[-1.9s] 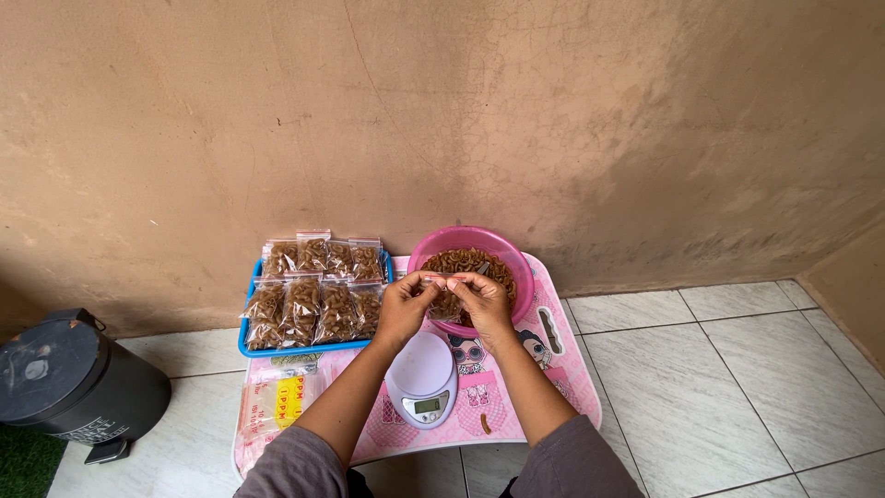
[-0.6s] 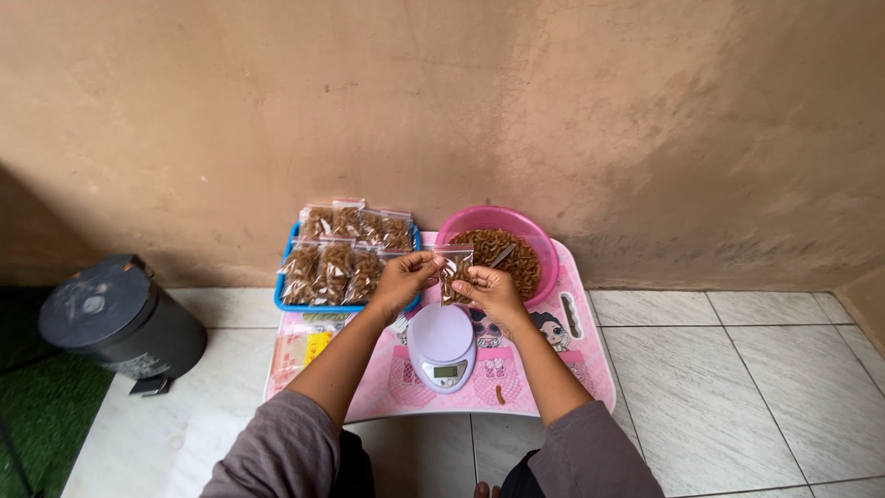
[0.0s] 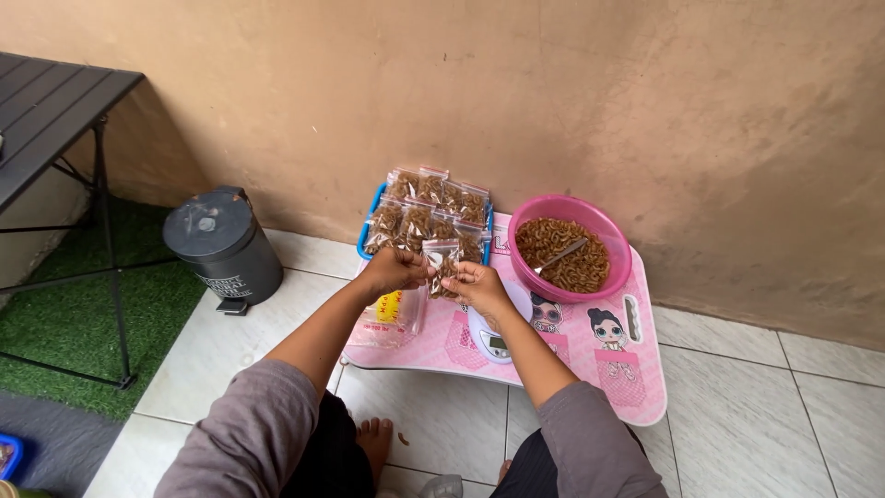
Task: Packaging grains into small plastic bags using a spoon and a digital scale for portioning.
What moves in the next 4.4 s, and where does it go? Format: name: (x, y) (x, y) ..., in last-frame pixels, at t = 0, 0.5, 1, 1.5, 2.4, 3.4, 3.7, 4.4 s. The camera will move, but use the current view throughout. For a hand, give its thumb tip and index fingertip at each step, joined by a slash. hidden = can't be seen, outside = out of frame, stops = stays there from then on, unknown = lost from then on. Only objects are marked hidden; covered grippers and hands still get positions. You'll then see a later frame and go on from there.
small filled zip bag of grains: (441, 268) (433, 245) (456, 192) stops
small clear zip bag: hidden hidden hidden hidden hidden (417, 293) (420, 294) (498, 277)
left hand: (432, 274)/(428, 271) (428, 261)/(426, 255) (451, 211)/(438, 194) (444, 202)/(441, 194) (413, 241)/(411, 238) (406, 317)/(405, 276) (407, 318)/(406, 276) (449, 300)/(436, 283)
right hand: (445, 281)/(448, 271) (442, 263)/(450, 248) (460, 205)/(472, 195) (457, 204)/(468, 194) (457, 249)/(457, 242) (420, 296)/(424, 292) (427, 294)/(427, 289) (510, 273)/(506, 269)

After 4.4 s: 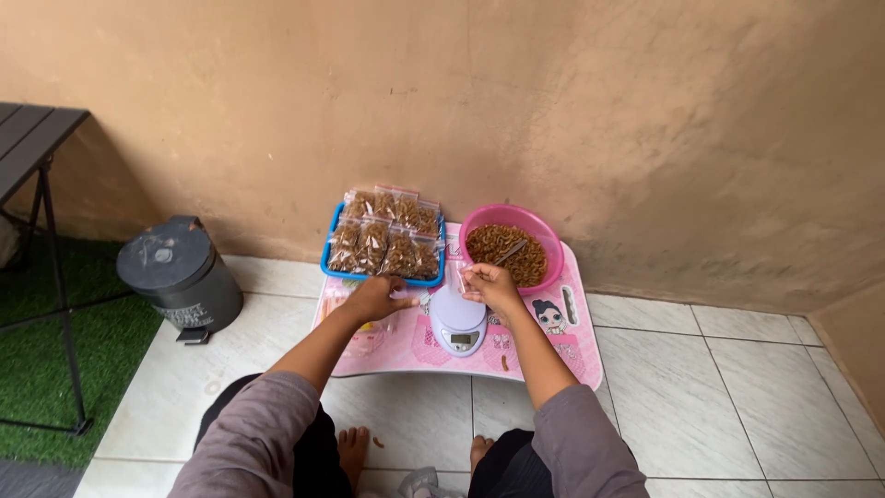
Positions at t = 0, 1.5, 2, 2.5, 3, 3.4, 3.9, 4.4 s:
small clear zip bag: (458, 279) (474, 264) (479, 245) (470, 240) (460, 236) (460, 237) (466, 242) (467, 249)
metal spoon: (509, 255) (509, 255) (509, 255) (509, 255) (509, 255) (501, 262) (528, 251) (536, 252)
left hand: (415, 306)/(401, 291) (469, 268)/(464, 266) (481, 259)/(483, 230) (474, 253)/(470, 224) (462, 246)/(460, 226) (461, 247)/(460, 228) (467, 253)/(467, 232) (467, 261)/(468, 241)
right hand: (468, 275)/(464, 272) (487, 268)/(482, 261) (488, 250)/(488, 247) (478, 239)/(479, 238) (519, 252)/(522, 257) (506, 256)/(511, 259) (545, 244)/(544, 246) (547, 252)/(543, 250)

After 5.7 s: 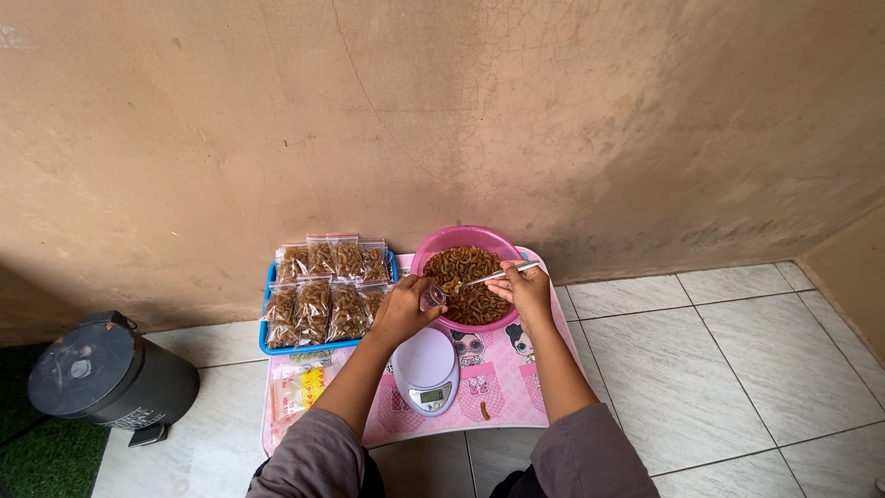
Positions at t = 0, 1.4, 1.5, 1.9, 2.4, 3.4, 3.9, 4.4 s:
small clear zip bag: (431, 297) (429, 297) (429, 298) (417, 289) (411, 289) (419, 293) stops
metal spoon: (492, 277) (485, 273) (485, 273) (490, 279) (479, 285) (460, 267) stops
left hand: (441, 311)/(431, 284) (437, 314)/(430, 287) (436, 313)/(429, 287) (426, 303)/(416, 278) (421, 302)/(411, 276) (426, 312)/(421, 284) stops
right hand: (510, 265)/(507, 264) (505, 267)/(501, 265) (505, 266)/(501, 264) (508, 272)/(504, 269) (484, 281)/(479, 282) (492, 263)/(489, 262) stops

